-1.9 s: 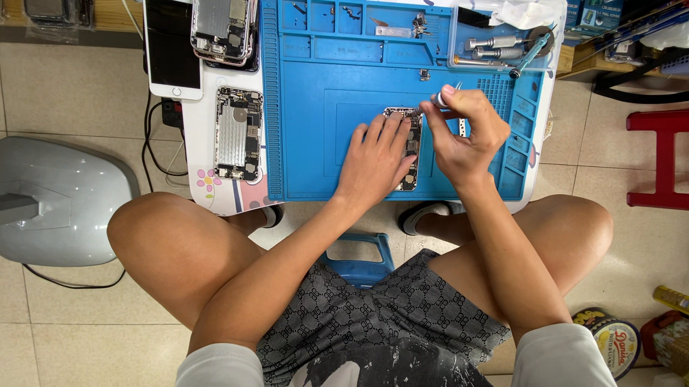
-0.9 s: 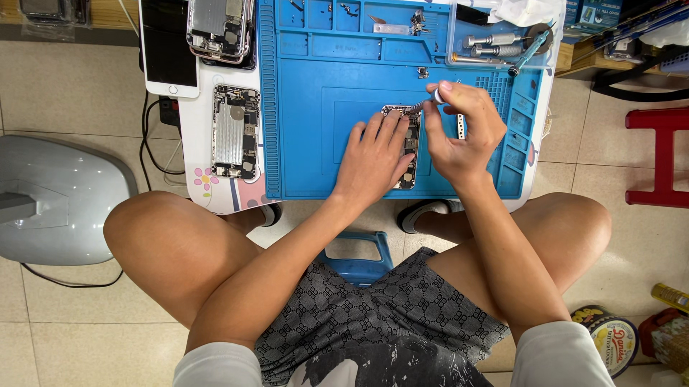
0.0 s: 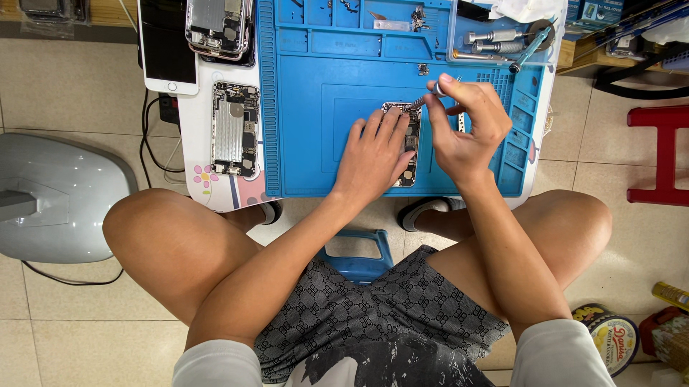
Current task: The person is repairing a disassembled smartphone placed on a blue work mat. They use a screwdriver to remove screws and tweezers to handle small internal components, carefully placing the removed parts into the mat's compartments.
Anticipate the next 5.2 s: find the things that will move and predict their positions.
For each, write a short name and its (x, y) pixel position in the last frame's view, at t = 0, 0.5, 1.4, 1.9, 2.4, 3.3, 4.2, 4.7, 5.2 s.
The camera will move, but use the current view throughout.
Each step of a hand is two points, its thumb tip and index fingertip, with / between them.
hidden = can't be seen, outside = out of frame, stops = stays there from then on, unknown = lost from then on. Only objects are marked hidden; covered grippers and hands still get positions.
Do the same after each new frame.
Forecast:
silver precision screwdriver: (425, 98) (429, 99) (462, 89) (461, 93) (506, 63) (484, 20) (494, 22) stops
curved metal tweezers: (462, 119) (462, 119) (462, 119) (462, 119) (462, 119) (462, 119) (462, 119) (473, 113) (475, 135)
left hand: (414, 153)/(406, 118) (414, 153)/(406, 118) (415, 141)/(406, 114) (404, 123)/(403, 114) (405, 120)/(403, 117) (409, 124)/(406, 123) (407, 125)/(407, 124) (414, 135)/(416, 136) (402, 126)/(406, 124)
right hand: (427, 89)/(436, 77) (429, 90)/(436, 82) (473, 80)/(500, 65) (477, 82)/(504, 66) (521, 46)/(565, 34) (486, 24)/(487, 2) (468, 87)/(470, 81) (468, 117)/(476, 114) (462, 123)/(471, 114)

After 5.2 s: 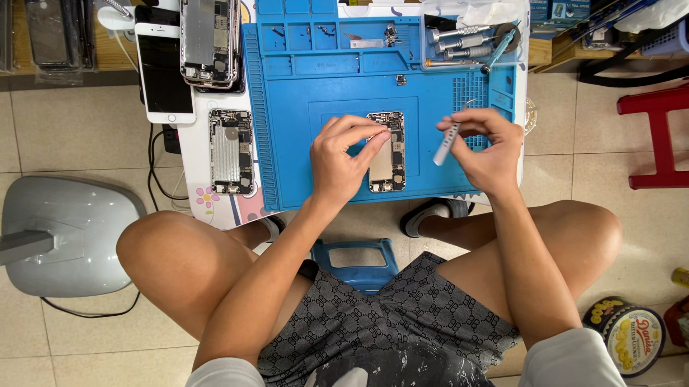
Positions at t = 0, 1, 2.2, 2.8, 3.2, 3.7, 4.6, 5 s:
curved metal tweezers: (451, 134) (454, 155) (450, 160) (449, 159) (449, 121) (429, 91) (420, 90) (419, 91)
left hand: (384, 132)/(386, 131) (396, 142)/(399, 142) (399, 145)/(402, 146) (396, 144)/(402, 145) (390, 141)/(382, 132) (373, 147)/(371, 148) (389, 155)/(381, 125) (390, 155)/(381, 125)
right hand: (441, 125)/(448, 116) (429, 148)/(423, 150) (425, 154)/(420, 159) (423, 153)/(418, 157) (428, 115)/(420, 114) (417, 88)/(409, 83) (406, 84)/(400, 83) (406, 87)/(400, 84)

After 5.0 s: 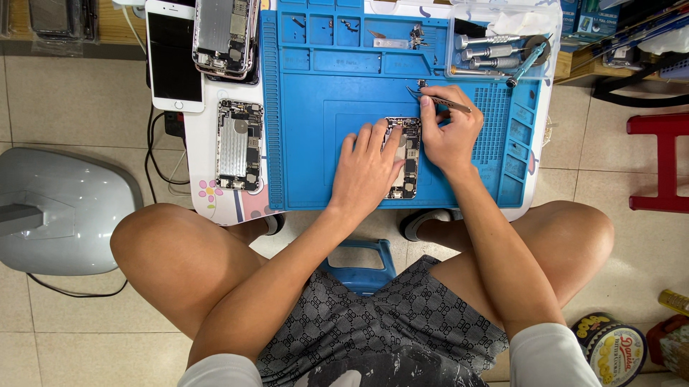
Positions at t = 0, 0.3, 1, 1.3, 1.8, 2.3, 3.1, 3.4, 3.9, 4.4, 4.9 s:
curved metal tweezers: (441, 100) (441, 102) (440, 108) (439, 110) (475, 115) (477, 134) (461, 116) stops
blue precision screwdriver: (529, 61) (529, 61) (529, 61) (529, 61) (529, 61) (529, 61) (529, 61) (532, 59) (541, 73) (468, 105) (424, 121)
right hand: (428, 95)/(422, 91) (428, 95)/(422, 91) (431, 94)/(425, 92) (429, 94)/(422, 92) (464, 95)/(456, 90) (452, 132)/(460, 108) (533, 92)/(536, 61) (523, 82)/(520, 60) (539, 61)/(538, 56) (489, 101)/(483, 96) (430, 115)/(434, 113)

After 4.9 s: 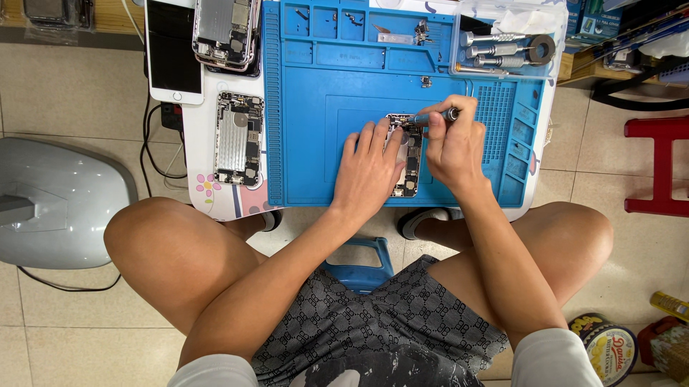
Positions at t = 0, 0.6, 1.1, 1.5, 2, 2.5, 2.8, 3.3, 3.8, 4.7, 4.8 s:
blue precision screwdriver: (430, 117) (423, 118) (424, 119) (412, 121) (417, 117) hidden hidden hidden hidden hidden hidden
right hand: (435, 111)/(439, 110) (427, 112)/(433, 110) (415, 112)/(431, 111) (409, 107)/(419, 106) (420, 106)/(416, 97) (415, 104)/(416, 98) (417, 108)/(413, 98) (412, 115)/(410, 107) (409, 113)/(405, 98) (413, 110)/(410, 100) (414, 110)/(412, 101)

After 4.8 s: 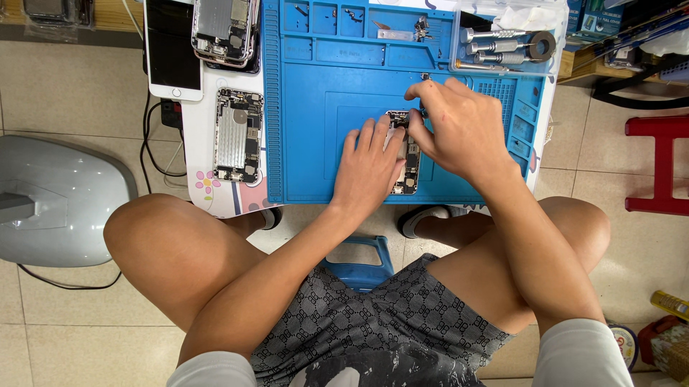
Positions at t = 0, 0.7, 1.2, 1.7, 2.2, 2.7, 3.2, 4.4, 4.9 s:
blue precision screwdriver: hidden hidden (419, 113) (421, 112) hidden hidden hidden (423, 114) (456, 111)
left hand: (403, 162)/(400, 131) (404, 161)/(400, 131) (404, 161)/(401, 132) (404, 162)/(401, 132) (403, 161)/(399, 132) (403, 162)/(400, 132) (403, 162)/(400, 132) (403, 161)/(400, 131) (397, 133)/(395, 118)
right hand: (414, 106)/(413, 96) (413, 108)/(407, 95) (416, 116)/(412, 99) (417, 119)/(417, 104) (406, 112)/(438, 118) (417, 112)/(424, 108) (413, 113)/(413, 103) (419, 120)/(418, 105) (441, 110)/(455, 98)

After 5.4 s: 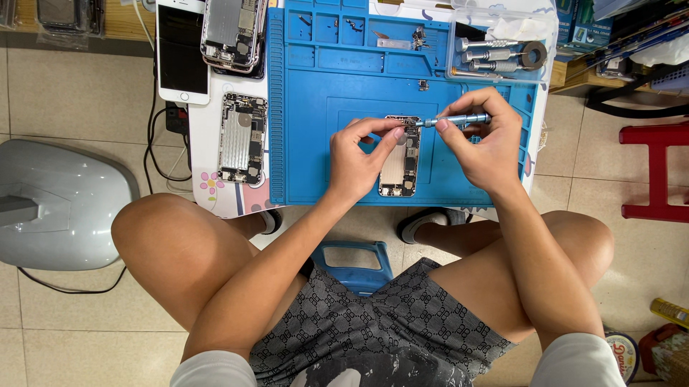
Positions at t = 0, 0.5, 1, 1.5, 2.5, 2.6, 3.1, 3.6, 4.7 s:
curved metal tweezers: hidden (466, 120) (466, 120) (466, 120) (466, 128) (493, 116) (465, 133) (462, 135) (463, 129)
blue precision screwdriver: (456, 120) (492, 105) (553, 76) (546, 77) stops
left hand: (401, 131)/(402, 126) (397, 129)/(399, 125) (399, 130)/(398, 129) (380, 112)/(382, 110) (390, 119)/(392, 118) (392, 121)/(394, 120) (400, 132)/(403, 129) (403, 135)/(407, 132) (402, 138)/(401, 116)
right hand: (442, 118)/(455, 110) (481, 90)/(487, 96) (550, 64)/(554, 61) (541, 66)/(548, 60) (454, 117)/(461, 110) (463, 112)/(466, 106) (436, 127)/(433, 128) (433, 130)/(429, 131) (431, 123)/(430, 125)

